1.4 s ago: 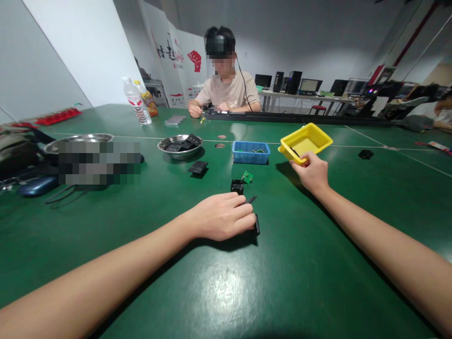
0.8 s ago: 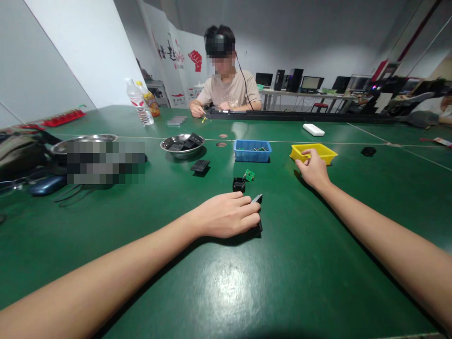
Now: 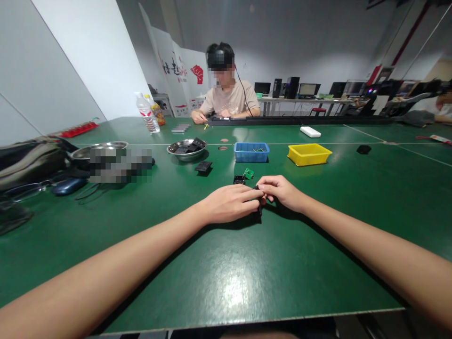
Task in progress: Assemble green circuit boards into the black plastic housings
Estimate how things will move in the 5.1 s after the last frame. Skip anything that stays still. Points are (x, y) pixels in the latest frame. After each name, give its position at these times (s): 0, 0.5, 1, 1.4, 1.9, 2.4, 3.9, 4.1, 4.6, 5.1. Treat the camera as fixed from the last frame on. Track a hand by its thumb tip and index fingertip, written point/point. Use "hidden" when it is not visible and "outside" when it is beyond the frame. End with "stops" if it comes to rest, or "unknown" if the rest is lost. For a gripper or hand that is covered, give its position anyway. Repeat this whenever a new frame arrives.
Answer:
black rectangular plastic frame: (259, 202) (264, 190) (262, 182) (263, 183) (263, 184) (263, 184) (263, 184) (263, 184) (267, 189) (268, 189)
black square cover plate: (258, 196) (253, 198) (251, 190) (253, 187) (267, 174) (264, 180) (280, 178) stops
green circuit board: (249, 173) (249, 173) (249, 173) (249, 173) (249, 173) (245, 176) (251, 179) (252, 180) (249, 188) (248, 192)
black plastic housing: (239, 180) (239, 180) (239, 180) (239, 180) (239, 184) (234, 188) (238, 187) (237, 188) (235, 191) (233, 191)
left hand: (258, 208)/(256, 206) (249, 195)/(248, 192) (246, 196)/(246, 194) (248, 196)/(249, 194) (243, 191)/(247, 175) (241, 191)/(242, 184) (243, 193)/(251, 181) (244, 194)/(251, 185) (245, 193)/(247, 191) (248, 194)/(245, 194)
right hand: (256, 187)/(260, 193) (268, 184)/(265, 177) (270, 177)/(271, 179) (253, 196)/(254, 192) (273, 174)/(272, 176) (268, 180)/(267, 182) (281, 172)/(283, 179) (287, 172)/(286, 175) (266, 194)/(258, 190) (261, 193)/(254, 187)

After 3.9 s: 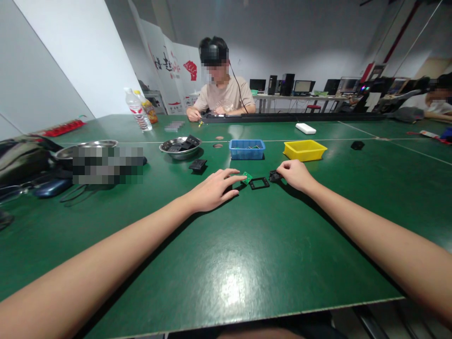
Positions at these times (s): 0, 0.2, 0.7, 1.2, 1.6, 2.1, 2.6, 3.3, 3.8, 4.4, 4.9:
green circuit board: (246, 177) (247, 179) (245, 186) (244, 190) (244, 193) (243, 191) (243, 191) (241, 189) (237, 187) (230, 184) (232, 183)
black plastic housing: (234, 186) (233, 187) (230, 189) (228, 190) (228, 189) (227, 186) (227, 187) (229, 190) (227, 188) (224, 185) (225, 185)
left hand: (239, 192)/(246, 179) (240, 192)/(247, 183) (241, 192)/(243, 190) (244, 192)/(241, 193) (242, 189)/(240, 197) (232, 189)/(233, 189) (222, 195)/(235, 184) (240, 195)/(237, 191) (240, 193)/(234, 187) (235, 189)/(232, 183) (236, 189)/(235, 180)
right hand: (277, 170)/(279, 177) (283, 169)/(282, 173) (262, 193)/(254, 188) (257, 192)/(249, 186) (252, 199)/(246, 197) (253, 199)/(246, 196) (271, 182)/(263, 174) (261, 187)/(260, 185) (259, 189)/(258, 184) (274, 185)/(268, 180) (274, 185)/(263, 179)

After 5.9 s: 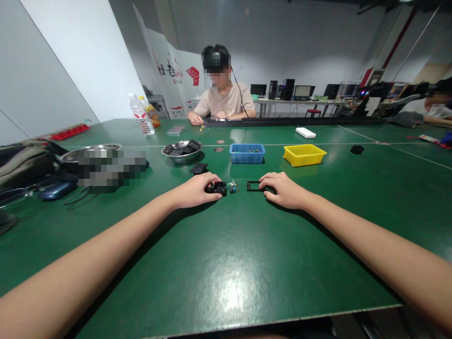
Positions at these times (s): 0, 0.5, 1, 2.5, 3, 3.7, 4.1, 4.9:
black plastic housing: (218, 188) (227, 185) (231, 191) stops
left hand: (222, 196)/(221, 189) (231, 194)/(229, 186) (230, 197)/(232, 187) (231, 198)/(231, 189) (231, 198)/(230, 190) (233, 201)/(227, 194) stops
right hand: (265, 193)/(259, 192) (264, 193)/(259, 192) (265, 191)/(261, 189) (264, 181)/(261, 185) (267, 177)/(262, 181) (264, 183)/(262, 186) stops

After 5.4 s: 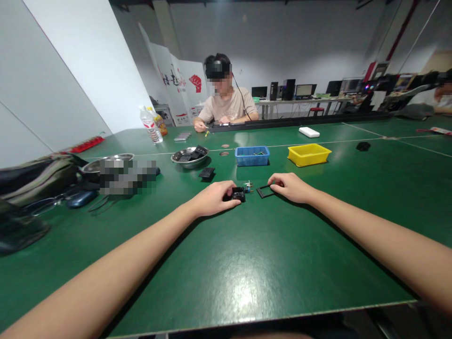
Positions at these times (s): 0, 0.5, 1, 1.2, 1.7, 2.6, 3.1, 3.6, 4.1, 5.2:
right hand: (271, 187)/(268, 188) (271, 187)/(269, 187) (268, 196)/(265, 188) (266, 194)/(267, 189) (267, 197)/(266, 189) (267, 196)/(267, 185) (267, 195)/(266, 186) (268, 195)/(266, 186) (267, 189)/(265, 181) (268, 189)/(265, 187)

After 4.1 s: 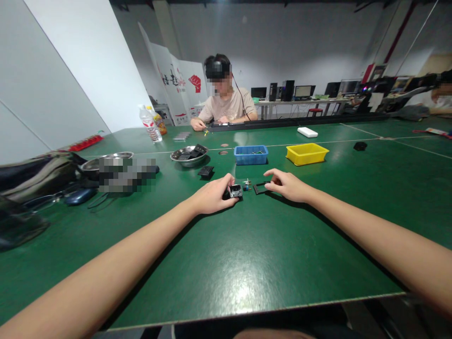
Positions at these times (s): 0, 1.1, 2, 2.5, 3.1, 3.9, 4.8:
black square cover plate: hidden (268, 183) (270, 179) (270, 182) (252, 192) stops
left hand: (237, 199)/(232, 189) (237, 196)/(234, 188) (237, 195)/(235, 187) (236, 194)/(234, 186) (253, 201)/(253, 185) (253, 203)/(252, 189) (249, 202)/(249, 187)
right hand: (265, 187)/(263, 180) (266, 187)/(263, 186) (265, 184)/(264, 182) (264, 186)/(263, 184) (253, 196)/(251, 191) (255, 194)/(256, 195) (257, 194)/(255, 194)

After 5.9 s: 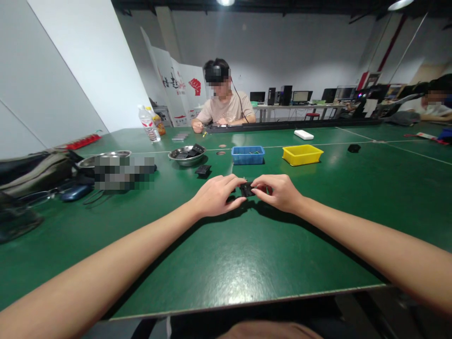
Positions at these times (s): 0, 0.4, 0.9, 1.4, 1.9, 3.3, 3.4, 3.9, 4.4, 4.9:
right hand: (253, 191)/(253, 192) (254, 190)/(254, 192) (250, 198)/(249, 184) (251, 197)/(250, 185) (252, 193)/(248, 192) (252, 195)/(253, 191) (253, 192)/(250, 187) (254, 192)/(253, 187) (251, 199)/(248, 183) (252, 199)/(249, 184)

